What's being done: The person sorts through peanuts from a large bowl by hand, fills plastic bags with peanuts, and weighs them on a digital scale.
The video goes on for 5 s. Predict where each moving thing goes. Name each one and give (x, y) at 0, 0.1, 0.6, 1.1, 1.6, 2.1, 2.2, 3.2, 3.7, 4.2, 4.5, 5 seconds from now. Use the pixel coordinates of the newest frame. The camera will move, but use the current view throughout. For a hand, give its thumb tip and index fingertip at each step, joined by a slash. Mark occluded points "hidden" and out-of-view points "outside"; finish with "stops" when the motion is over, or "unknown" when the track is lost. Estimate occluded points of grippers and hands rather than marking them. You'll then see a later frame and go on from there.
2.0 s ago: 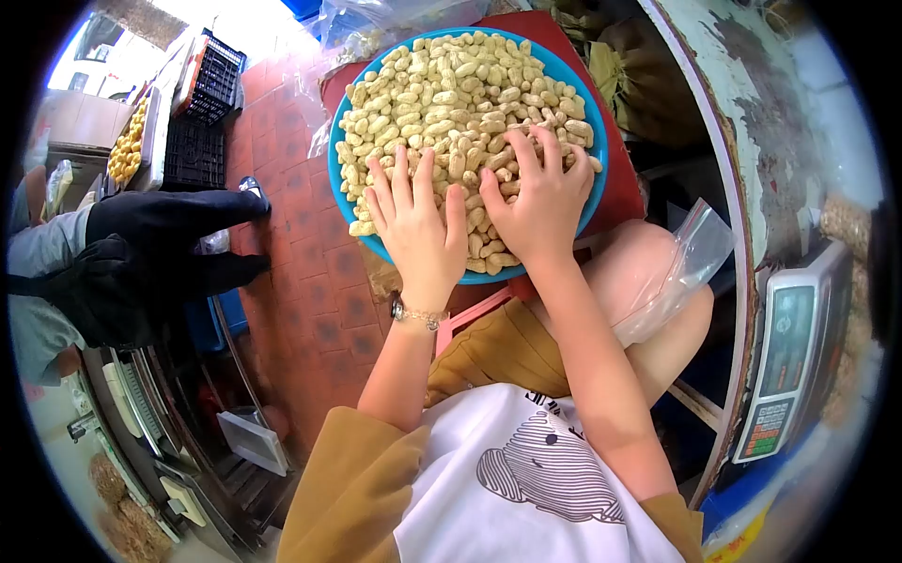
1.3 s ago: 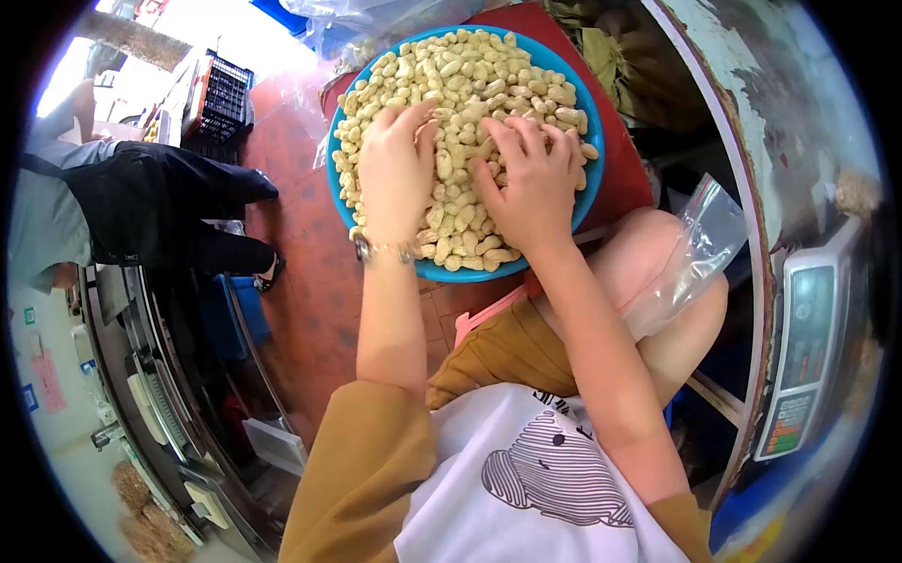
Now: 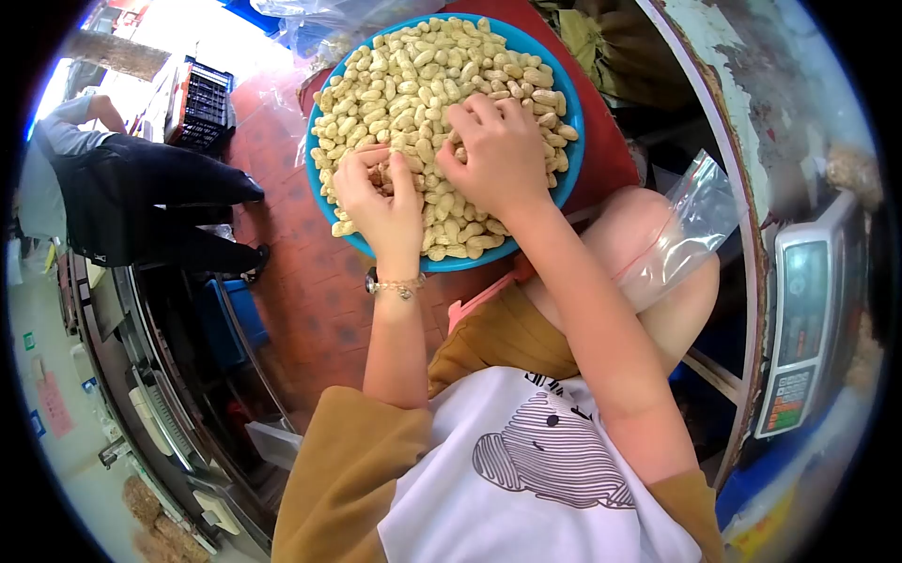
clear zip plastic bag: (681, 229) (681, 229) (681, 229) (681, 229) (681, 229) (681, 229) (681, 229) (681, 229) (681, 229) (681, 229) (680, 232) (707, 280)
handful of peanuts: hidden hidden hidden hidden (483, 105) (456, 145) (464, 144) (463, 155) (489, 152) (432, 146) (446, 144) (491, 174)
left hand: (399, 155)/(390, 156) (397, 154)/(388, 155) (406, 150)/(384, 142) (406, 152)/(385, 139) (397, 151)/(381, 123) (388, 120)/(416, 67) (393, 124)/(419, 69) (429, 135)/(440, 84) (451, 135)/(457, 96) (400, 143)/(396, 98) (410, 139)/(410, 92) (458, 158)/(466, 107)
right hand: (448, 141)/(455, 125) (446, 143)/(450, 126) (441, 143)/(450, 133) (437, 132)/(442, 120) (474, 52)/(459, 62) (477, 102)/(459, 106) (505, 103)/(463, 89) (470, 107)/(442, 78) (551, 117)/(545, 64) (688, 118)/(652, 88) (665, 220)/(674, 196) (712, 303)/(724, 296)

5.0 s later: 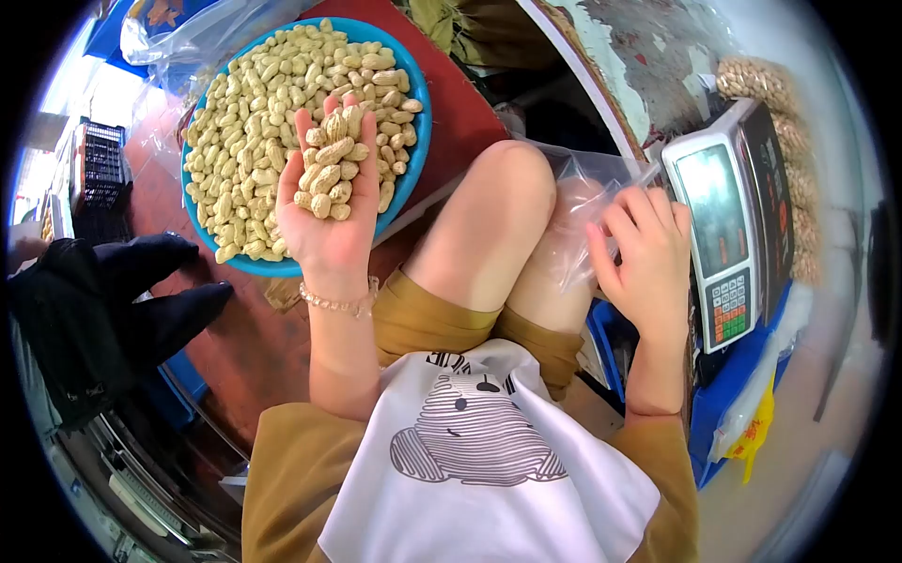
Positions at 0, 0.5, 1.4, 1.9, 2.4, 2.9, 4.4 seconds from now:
clear zip plastic bag: (592, 211) (588, 193) (593, 181) (595, 191) (615, 198) (597, 196) (673, 26)
handful of peanuts: (331, 163) (486, 232) (544, 265) (561, 247) (614, 224) hidden hidden
left hand: (296, 157)/(297, 108) (439, 196)/(482, 140) (522, 231)/(567, 199) (541, 214)/(581, 193) (594, 202)/(596, 217) (584, 203)/(584, 176) (596, 3)/outside
right hand: (595, 230)/(606, 219) (616, 241)/(607, 210) (608, 256)/(613, 212) (606, 254)/(634, 263) (634, 249)/(659, 264) (640, 222)/(653, 221) (753, 56)/(760, 52)

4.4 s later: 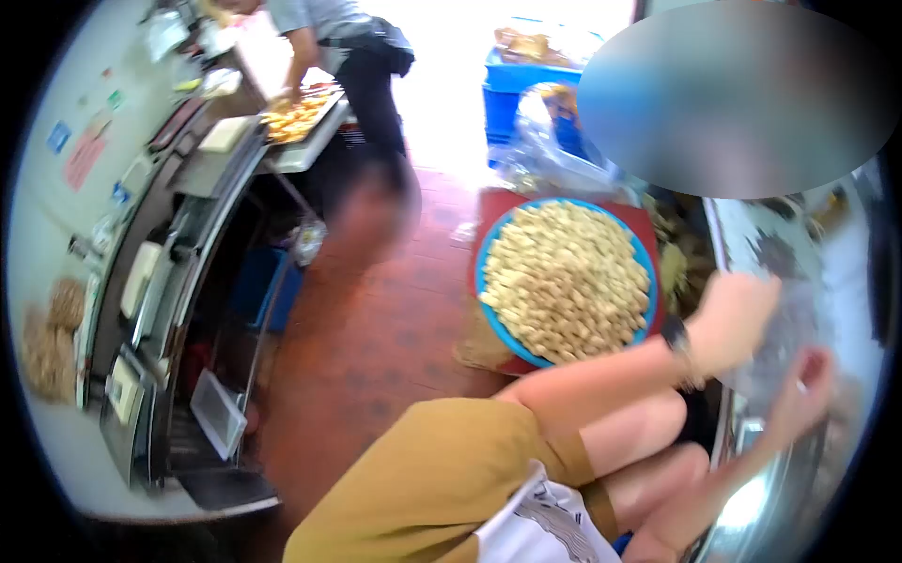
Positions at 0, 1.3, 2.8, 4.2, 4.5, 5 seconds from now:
clear zip plastic bag: (779, 338) (661, 337) (636, 338) (640, 338) stops
left hand: (750, 319)/(754, 298) (654, 327)/(651, 307) (636, 336)/(630, 333) (580, 335)/(591, 307) (579, 334)/(592, 306) (580, 330)/(593, 300)
right hand: (809, 357)/(814, 355) (717, 342)/(715, 337) (669, 342)/(664, 333) (672, 338)/(672, 334) (672, 338)/(672, 334) (681, 342)/(680, 337)

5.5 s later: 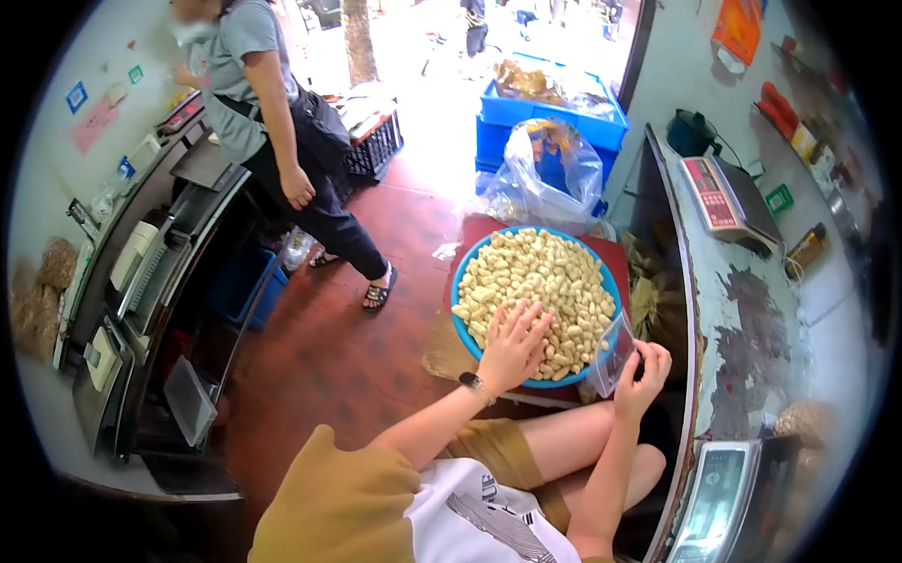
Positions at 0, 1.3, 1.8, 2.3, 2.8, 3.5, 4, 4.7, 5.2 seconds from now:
left hand: (540, 343)/(550, 316) (495, 298)/(488, 279) (507, 300)/(501, 282) (508, 295)/(511, 281) (520, 291)/(518, 276) (519, 283)/(523, 282) (509, 280)/(516, 280) (513, 270)/(524, 268) (501, 275)/(516, 259)
right hand: (637, 354)/(638, 343) (501, 331)/(510, 298) (506, 324)/(525, 299) (510, 313)/(525, 291) (520, 300)/(530, 278) (528, 286)/(533, 281) (517, 279)/(517, 278) (542, 279)/(535, 265) (544, 282)/(538, 268)

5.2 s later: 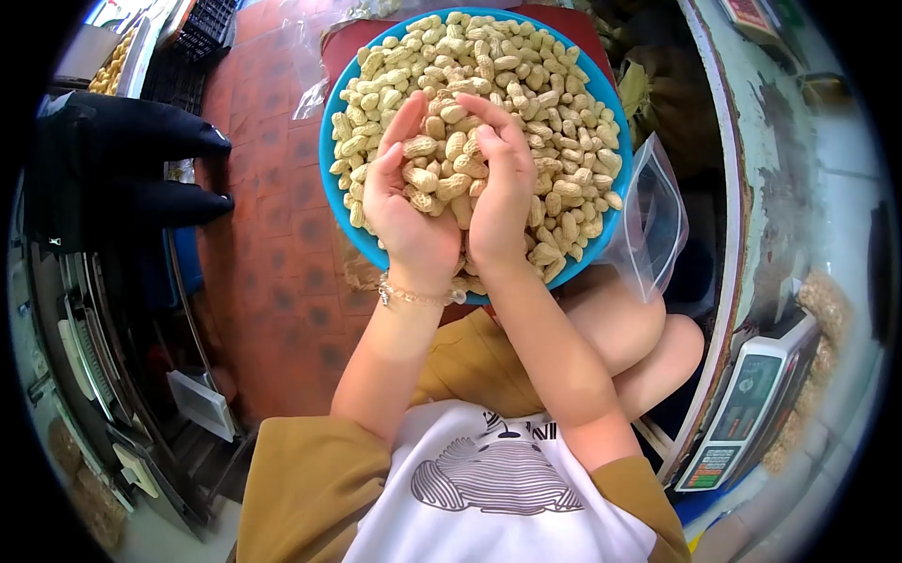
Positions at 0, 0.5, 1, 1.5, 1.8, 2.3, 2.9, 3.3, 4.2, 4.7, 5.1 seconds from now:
handful of peanuts: (444, 160) (485, 157) (492, 153) (483, 158) (489, 153) (486, 155) (433, 164) hidden hidden hidden hidden
single peanut in shell: hidden hidden hidden hidden hidden hidden (488, 123) (488, 115) (492, 126) (496, 136) (446, 156)
left hand: (390, 145)/(412, 95) (408, 129)/(452, 78) (404, 132)/(430, 79) (406, 133)/(434, 78) (414, 125)/(451, 68) (405, 126)/(446, 67) (394, 129)/(428, 79) (477, 126)/(481, 94) (483, 128)/(489, 108) (483, 141)/(498, 103) (427, 154)/(440, 118)
right hand: (489, 133)/(467, 100) (556, 133)/(523, 93) (563, 134)/(533, 92) (552, 141)/(520, 96) (566, 136)/(535, 87) (567, 132)/(535, 87) (483, 134)/(488, 108) (497, 121)/(506, 103) (521, 119)/(526, 110) (513, 133)/(517, 131) (684, 98)/(691, 101)

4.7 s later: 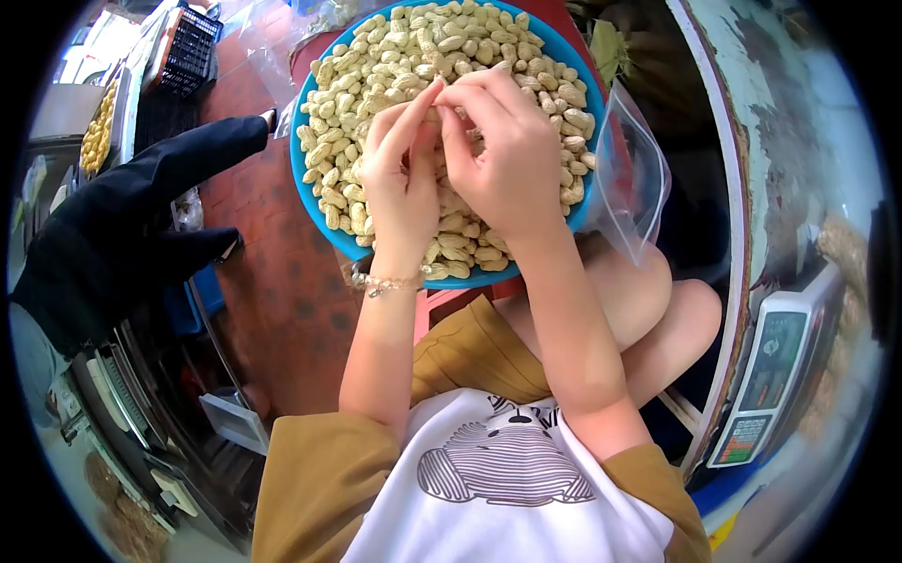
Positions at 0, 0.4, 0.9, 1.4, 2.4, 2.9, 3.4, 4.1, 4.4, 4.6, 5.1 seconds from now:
single peanut in shell: (433, 115) (393, 146) hidden hidden hidden hidden hidden hidden hidden hidden hidden
left hand: (425, 124)/(431, 84) (373, 148)/(381, 111) (300, 178)/(308, 142) (288, 201)/(315, 150) (358, 163)/(384, 128) (442, 177)/(410, 120) (398, 157)/(394, 137) (408, 160)/(408, 149) (405, 156)/(406, 146) (401, 144)/(403, 139) (397, 149)/(403, 148)
right hand: (447, 108)/(449, 106) (639, 36)/(649, 39) (669, 51)/(654, 12) (460, 157)/(469, 112) (431, 168)/(437, 122) (484, 142)/(474, 104) (477, 141)/(474, 102) (479, 139)/(465, 109) (474, 142)/(467, 107) (459, 152)/(460, 113) (432, 179)/(442, 136)

